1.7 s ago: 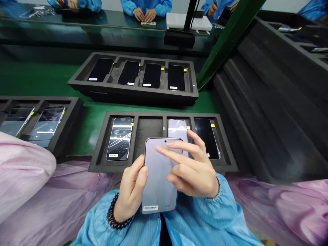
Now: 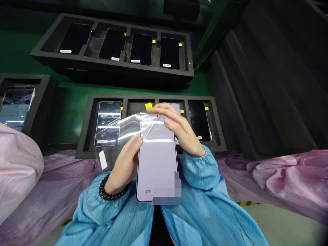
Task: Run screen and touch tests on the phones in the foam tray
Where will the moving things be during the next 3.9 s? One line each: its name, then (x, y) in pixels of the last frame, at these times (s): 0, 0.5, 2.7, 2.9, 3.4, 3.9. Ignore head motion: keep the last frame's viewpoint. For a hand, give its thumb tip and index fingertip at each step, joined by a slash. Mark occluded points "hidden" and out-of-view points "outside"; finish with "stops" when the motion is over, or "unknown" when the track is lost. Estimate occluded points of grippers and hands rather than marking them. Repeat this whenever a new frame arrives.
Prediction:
smartphone with barcode label: (158, 159) (159, 150) (159, 147) (159, 149) stops
clear protective film with yellow tab: (126, 135) (126, 130) (124, 128) (122, 121) (123, 121) (124, 119)
right hand: (163, 118)/(147, 114) (162, 110)/(146, 112) (140, 154)/(124, 115) (149, 142)/(133, 109) (148, 136)/(136, 107) (150, 131)/(136, 106)

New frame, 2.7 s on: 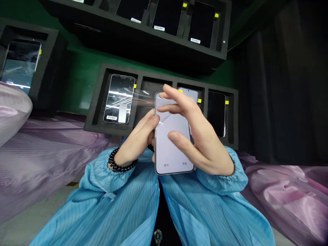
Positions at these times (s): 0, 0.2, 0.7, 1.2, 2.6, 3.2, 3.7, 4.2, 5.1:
smartphone with barcode label: (173, 134) (173, 136) (171, 137) (170, 136) (165, 133) (158, 108) stops
clear protective film with yellow tab: (146, 105) (146, 96) (145, 96) (147, 94) (161, 137) (158, 108) stops
left hand: (162, 112)/(166, 110) (162, 111)/(168, 110) (162, 112)/(171, 112) (162, 112)/(172, 110) (151, 117)/(159, 110) (158, 90)/(151, 102) (138, 144)/(148, 124) (140, 148)/(147, 127) (143, 150)/(150, 126)
right hand: (167, 136)/(158, 85) (183, 124)/(169, 80) (185, 116)/(169, 79) (185, 111)/(166, 80) (191, 162)/(183, 154) (214, 131)/(207, 130) (187, 137)/(183, 129) (185, 142)/(182, 125) (184, 141)/(179, 128)

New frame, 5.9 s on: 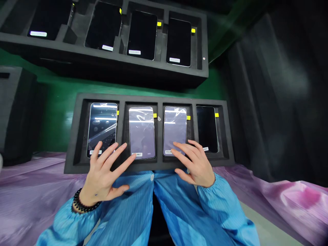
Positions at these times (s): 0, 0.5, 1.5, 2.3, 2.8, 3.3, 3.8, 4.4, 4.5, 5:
left hand: (129, 185)/(134, 156) (129, 186)/(135, 156) (129, 185)/(135, 156) (152, 155)/(161, 135) (140, 146)/(143, 123) (91, 151)/(72, 130) (93, 149)/(72, 132) (90, 151)/(63, 132) (91, 149)/(64, 132) (92, 149)/(66, 131)
right hand: (176, 168)/(170, 150) (175, 168)/(170, 149) (175, 168)/(169, 149) (190, 141)/(186, 128) (192, 145)/(190, 128) (203, 135)/(198, 123) (111, 139)/(116, 126) (105, 134)/(112, 118) (106, 132)/(114, 119) (110, 136)/(112, 135)

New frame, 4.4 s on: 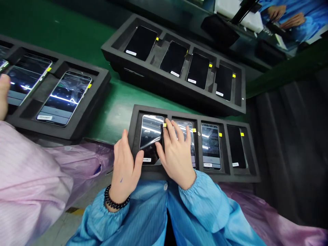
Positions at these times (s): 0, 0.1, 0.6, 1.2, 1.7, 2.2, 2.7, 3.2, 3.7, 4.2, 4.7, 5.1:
smartphone with barcode label: (151, 139) (151, 139) (151, 139) (151, 139) (151, 139) (151, 139) (151, 139) (148, 145) (153, 141) (199, 158) (200, 150) (200, 150)
left hand: (140, 152)/(126, 130) (141, 151)/(126, 130) (142, 151)/(127, 130) (135, 164)/(147, 152) (140, 151)/(145, 129) (137, 161)/(147, 147) (143, 135)/(143, 118) (137, 111)/(146, 118) (141, 119)/(155, 119) (198, 161)/(195, 145) (199, 180)/(190, 139) (204, 183)/(192, 144)
right hand: (156, 141)/(160, 128) (155, 139)/(159, 128) (160, 144)/(155, 142) (190, 153)/(183, 143) (211, 161)/(204, 153) (212, 163)/(204, 155) (212, 162)/(205, 155) (213, 163)/(205, 156) (216, 165)/(209, 153) (224, 157)/(214, 137) (212, 188)/(213, 146) (211, 182)/(213, 145)

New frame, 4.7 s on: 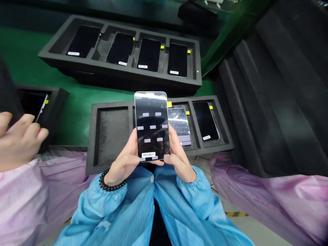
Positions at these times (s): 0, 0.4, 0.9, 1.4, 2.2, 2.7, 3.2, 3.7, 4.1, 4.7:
smartphone with barcode label: (152, 126) (151, 126) (162, 134) (162, 133) (168, 140) (169, 142) (167, 143) (148, 133) (152, 136) (157, 142)
left hand: (144, 152)/(144, 120) (147, 154)/(147, 123) (154, 149)/(155, 126) (147, 141)/(159, 129) (153, 152)/(158, 135) unknown
right hand: (162, 158)/(163, 120) (154, 151)/(162, 119) (165, 137)/(167, 122) (171, 136)/(166, 123) (180, 119)/(177, 111) (188, 120)/(178, 111) (185, 124)/(179, 103) (162, 164)/(165, 123) (174, 150)/(178, 117) (171, 137)/(163, 114)

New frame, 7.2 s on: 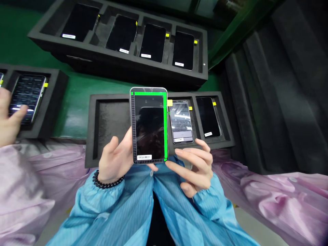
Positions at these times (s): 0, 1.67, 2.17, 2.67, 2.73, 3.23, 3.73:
smartphone with barcode label: (149, 125) (162, 139) (159, 138) (151, 129) (150, 128) (148, 129) (152, 133)
left hand: (118, 135)/(147, 119) (128, 141)/(152, 129) (0, 91)/(32, 68) unknown
right hand: (186, 187)/(166, 164) (169, 139)/(156, 106) (159, 140)/(154, 107) (162, 164)/(154, 138) (164, 169)/(154, 143) (189, 151)/(171, 122) (169, 157)/(157, 130)

